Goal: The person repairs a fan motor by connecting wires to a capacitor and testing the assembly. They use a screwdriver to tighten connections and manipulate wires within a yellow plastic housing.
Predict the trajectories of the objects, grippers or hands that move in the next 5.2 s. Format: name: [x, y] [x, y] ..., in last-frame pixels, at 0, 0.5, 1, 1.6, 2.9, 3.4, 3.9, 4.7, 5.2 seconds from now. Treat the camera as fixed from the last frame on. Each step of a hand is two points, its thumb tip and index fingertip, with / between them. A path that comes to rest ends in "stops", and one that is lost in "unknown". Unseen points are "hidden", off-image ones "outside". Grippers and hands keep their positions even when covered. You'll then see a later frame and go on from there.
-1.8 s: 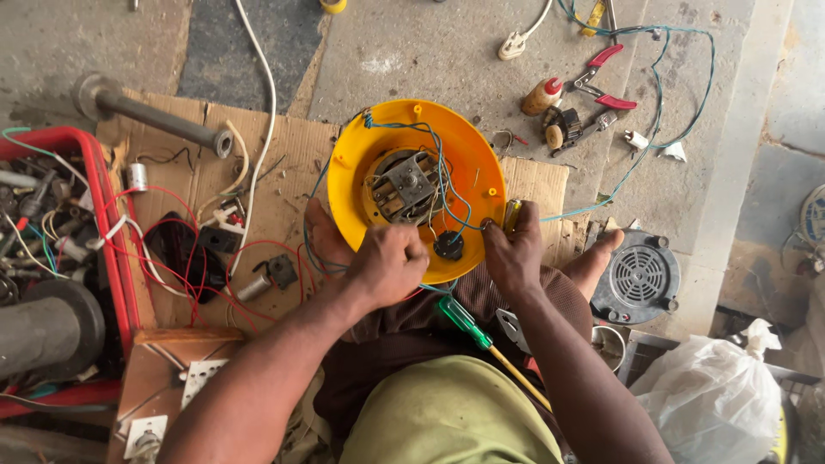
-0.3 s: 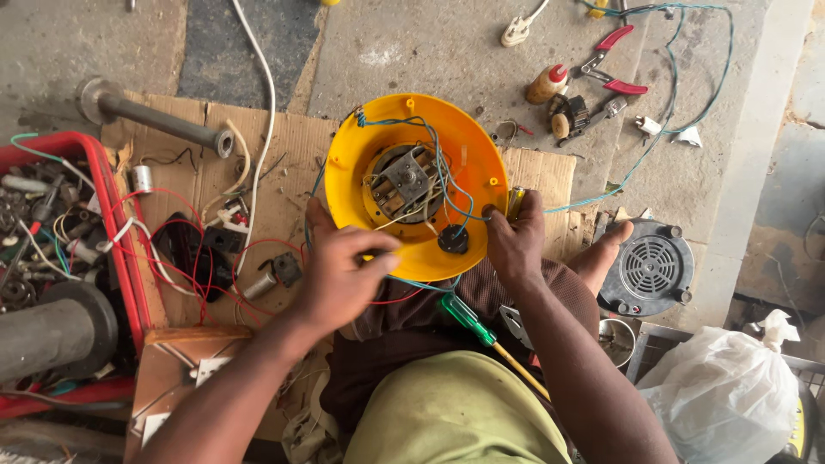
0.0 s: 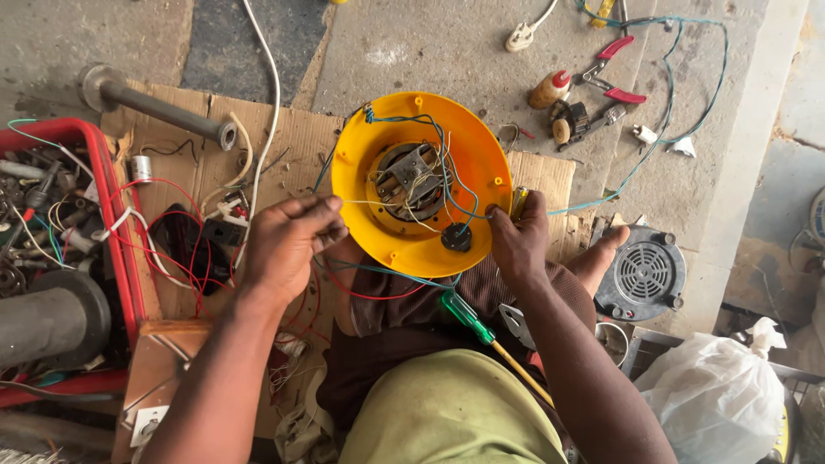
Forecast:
left hand: [335, 207]/[342, 205] [437, 236]/[452, 224] [433, 227]/[435, 225] [437, 233]/[442, 222] [432, 233]/[434, 229] [433, 233]/[436, 230] [429, 245]/[440, 233] [432, 239]/[441, 224] [429, 231]/[441, 214]

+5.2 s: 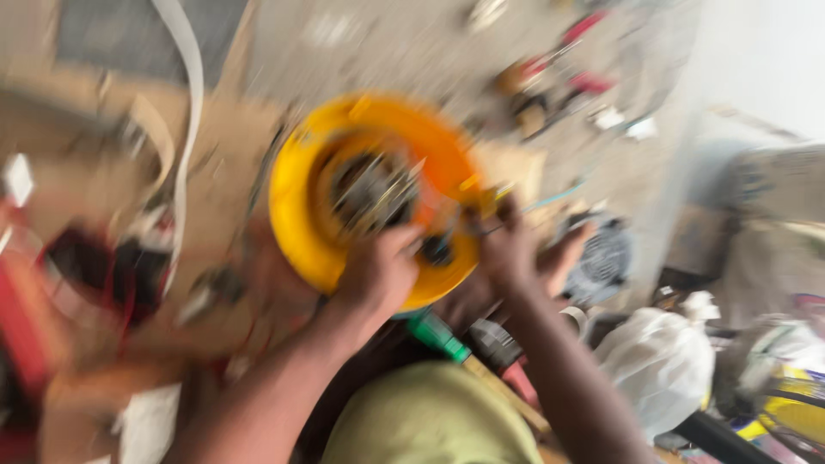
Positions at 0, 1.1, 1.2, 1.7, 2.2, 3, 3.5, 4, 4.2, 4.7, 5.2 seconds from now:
yellow plastic motor housing: [378, 201] [348, 183] [345, 183] [392, 170] [395, 201] [411, 177] [408, 174] [369, 170] [354, 139] [352, 141] [342, 139]
small yellow-handled screwdriver: [491, 198] [480, 119] [505, 160] [497, 196] [489, 234] [529, 190] [522, 187] [438, 142] [435, 139] [439, 146] [420, 145]
left hand: [407, 254]/[418, 233] [397, 214]/[395, 188] [401, 216]/[400, 192] [425, 190]/[432, 175] [431, 185]/[429, 185] [441, 137]/[434, 133] [441, 135]/[435, 132] [401, 154]/[391, 145] [344, 132]/[338, 114] [336, 118]/[322, 109] [332, 120]/[317, 116]
right hand: [471, 213]/[480, 198] [449, 135]/[468, 122] [475, 163]/[477, 154] [429, 259]/[441, 248] [471, 238]/[473, 224] [517, 180]/[506, 180] [511, 182]/[498, 176] [401, 194]/[412, 173] [391, 194]/[408, 174] [407, 190]/[421, 166] [393, 185]/[404, 165]

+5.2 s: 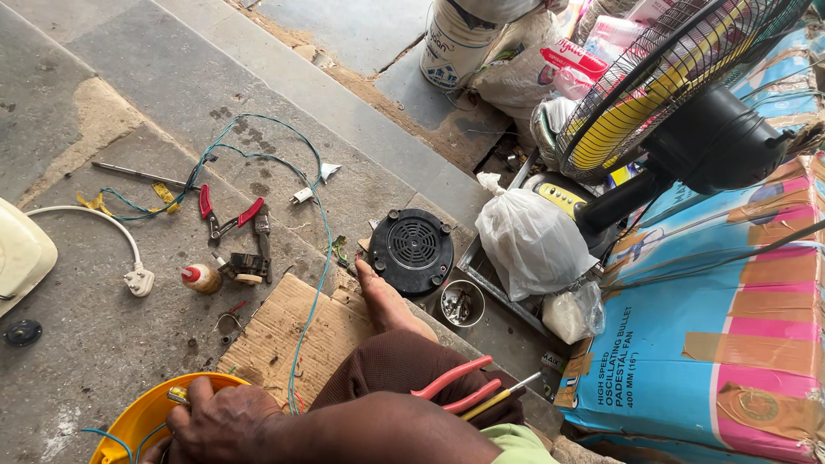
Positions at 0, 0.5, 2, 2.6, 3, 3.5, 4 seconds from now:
yellow plastic motor housing: [178, 432] [176, 431] [214, 423] [217, 414] stops
small yellow-handled screwdriver: [178, 396] [178, 394] [281, 294] [248, 349] [246, 349] [237, 361] [235, 376]
left hand: [189, 410]/[182, 418] [193, 408]/[189, 419] [199, 384]/[192, 386] [223, 385]/[220, 389] stops
right hand: [188, 442]/[194, 411] [186, 443]/[185, 407] [284, 281]/[267, 232] [254, 356]/[257, 340] [248, 352]/[254, 341] [238, 365]/[246, 350] [248, 391]/[228, 371]

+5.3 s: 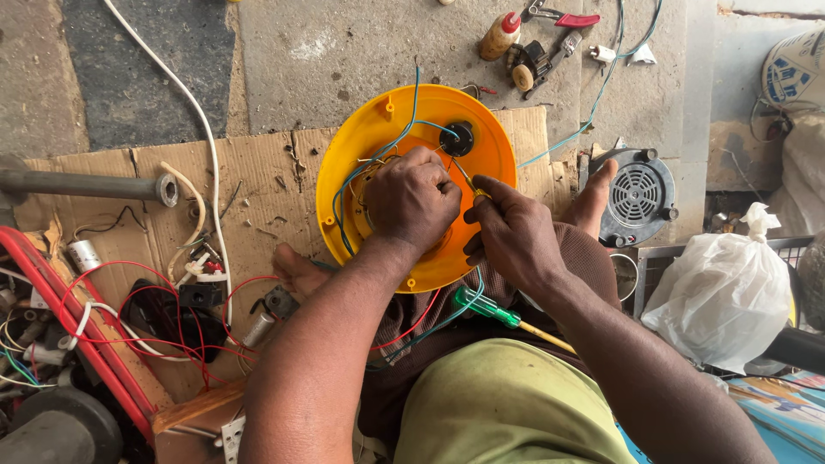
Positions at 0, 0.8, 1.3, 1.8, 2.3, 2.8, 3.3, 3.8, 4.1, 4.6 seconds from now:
small yellow-handled screwdriver: [477, 191] [478, 192] [476, 200] [479, 200] [478, 202] [477, 184] [475, 170] [506, 187] [505, 181] [508, 177]
left hand: [442, 181]/[439, 188] [445, 181]/[441, 184] [443, 158]/[435, 157] [442, 159]/[435, 156] [442, 161]/[435, 158] [445, 163]/[433, 166] [443, 161]/[434, 159] [438, 161]/[435, 162] [436, 171]/[433, 177] [438, 173]/[435, 172]
right hand: [479, 201]/[474, 180] [477, 209]/[476, 182] [474, 213]/[472, 182] [474, 208]/[472, 183] [474, 209]/[473, 183] [478, 211]/[471, 175] [495, 195]/[474, 166] [500, 200]/[497, 183] [497, 193]/[502, 168] [502, 190]/[504, 167]

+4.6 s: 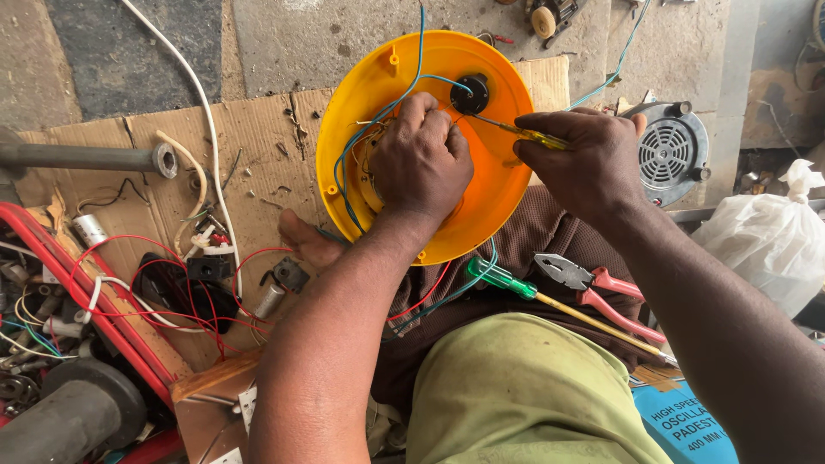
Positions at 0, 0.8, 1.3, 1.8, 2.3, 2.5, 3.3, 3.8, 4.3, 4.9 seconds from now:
small yellow-handled screwdriver: [528, 134] [527, 117] [528, 114] [571, 85] [550, 151] [528, 171] [520, 166] [520, 163] [513, 163] [513, 166]
left hand: [449, 131]/[445, 130] [448, 135]/[444, 128] [447, 133]/[449, 124] [452, 135]/[450, 132] [455, 135]/[453, 131] [466, 137]/[461, 133] [459, 123]/[449, 110] [467, 109]/[459, 102] [454, 121]/[445, 112] [447, 111]/[437, 121]
right hand: [521, 149]/[525, 122] [527, 137]/[527, 110] [532, 132]/[524, 107] [582, 92]/[567, 78] [539, 167]/[537, 146] [503, 186]/[505, 150] [501, 190]/[497, 149] [501, 190]/[498, 150] [497, 194]/[493, 154] [497, 195]/[492, 157]

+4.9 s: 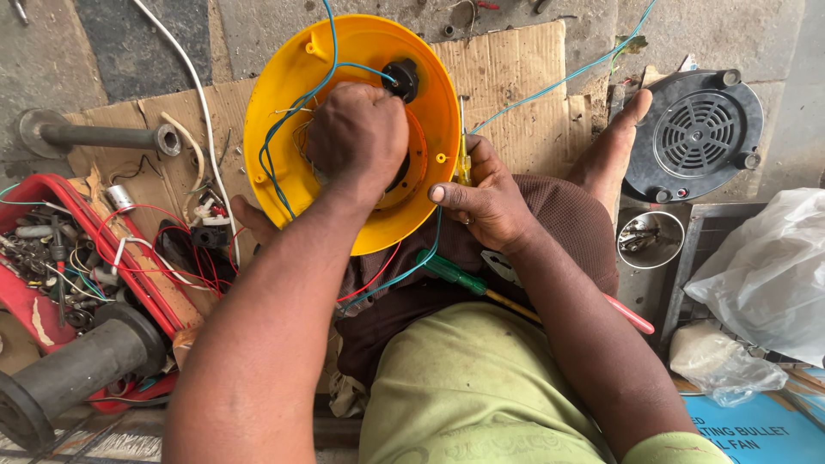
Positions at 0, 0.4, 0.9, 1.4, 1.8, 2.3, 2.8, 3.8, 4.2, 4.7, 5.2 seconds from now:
yellow plastic motor housing: [352, 134] [351, 130] [350, 135] [351, 135] [351, 138] [350, 134] [382, 112] [440, 90] [456, 101] [471, 115] [468, 117]
small yellow-handled screwdriver: [463, 157] [463, 154] [461, 158] [462, 158] [462, 159] [463, 154] [499, 110] [563, 118] [552, 82] hidden hidden
left hand: [389, 97]/[385, 106] [387, 102]/[383, 113] [385, 113]/[381, 104] [388, 114]/[386, 106] [394, 127]/[386, 121] [379, 112]/[376, 105] [374, 118]/[367, 87] [339, 38]/[333, 74] [382, 52]/[372, 87] [416, 48]/[397, 94] [418, 58]/[405, 94]
right hand: [436, 190]/[445, 145] [437, 190]/[445, 142] [434, 193]/[444, 146] [435, 193]/[443, 145] [434, 193]/[446, 145] [438, 192]/[447, 145] [478, 135]/[479, 105] [573, 70]/[562, 65] [551, 91]/[549, 83] [550, 86]/[554, 90] unknown

